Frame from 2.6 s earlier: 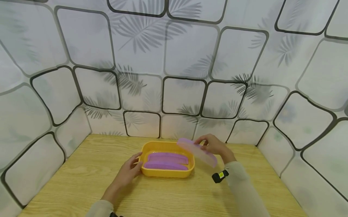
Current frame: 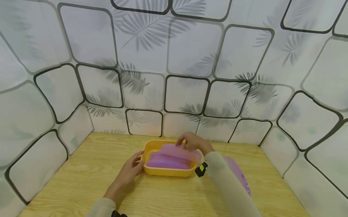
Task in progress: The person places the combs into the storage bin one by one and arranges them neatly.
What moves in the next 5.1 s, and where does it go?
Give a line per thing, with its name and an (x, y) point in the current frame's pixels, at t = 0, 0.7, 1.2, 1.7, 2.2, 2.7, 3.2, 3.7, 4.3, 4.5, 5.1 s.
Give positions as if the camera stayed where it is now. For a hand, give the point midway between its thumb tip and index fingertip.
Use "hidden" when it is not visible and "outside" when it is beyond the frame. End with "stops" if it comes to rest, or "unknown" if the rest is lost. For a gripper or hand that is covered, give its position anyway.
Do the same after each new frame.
translucent purple comb: (181, 153) (176, 154) (172, 155) stops
right hand: (181, 146) (175, 147) (171, 148) (172, 148) (171, 149) (170, 150) (172, 149) (175, 148) (186, 151) (191, 151) (210, 157)

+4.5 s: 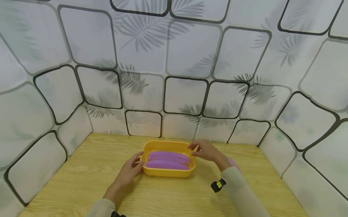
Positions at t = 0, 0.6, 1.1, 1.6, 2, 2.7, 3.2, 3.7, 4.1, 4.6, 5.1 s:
translucent purple comb: (235, 165) (235, 165) (235, 165) (235, 165) (235, 165) (238, 178) (238, 178) (238, 178) (240, 178) (239, 173) (235, 171)
right hand: (190, 152) (209, 158) (222, 164) (229, 167) (233, 168) (233, 170) (233, 171) (235, 170) (235, 168) (232, 164) (228, 159)

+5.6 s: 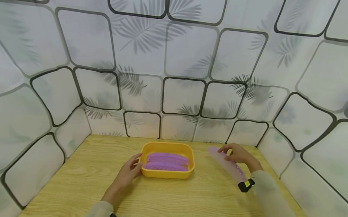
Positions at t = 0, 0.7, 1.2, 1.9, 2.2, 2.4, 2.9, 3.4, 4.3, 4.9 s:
translucent purple comb: (228, 165) (214, 157) (204, 154) (192, 153) (186, 153) (182, 153) (176, 154) (172, 154) (168, 157) (168, 158)
right hand: (221, 155) (208, 148) (199, 146) (187, 144) (181, 145) (177, 146) (171, 147) (167, 147) (168, 150) (167, 151)

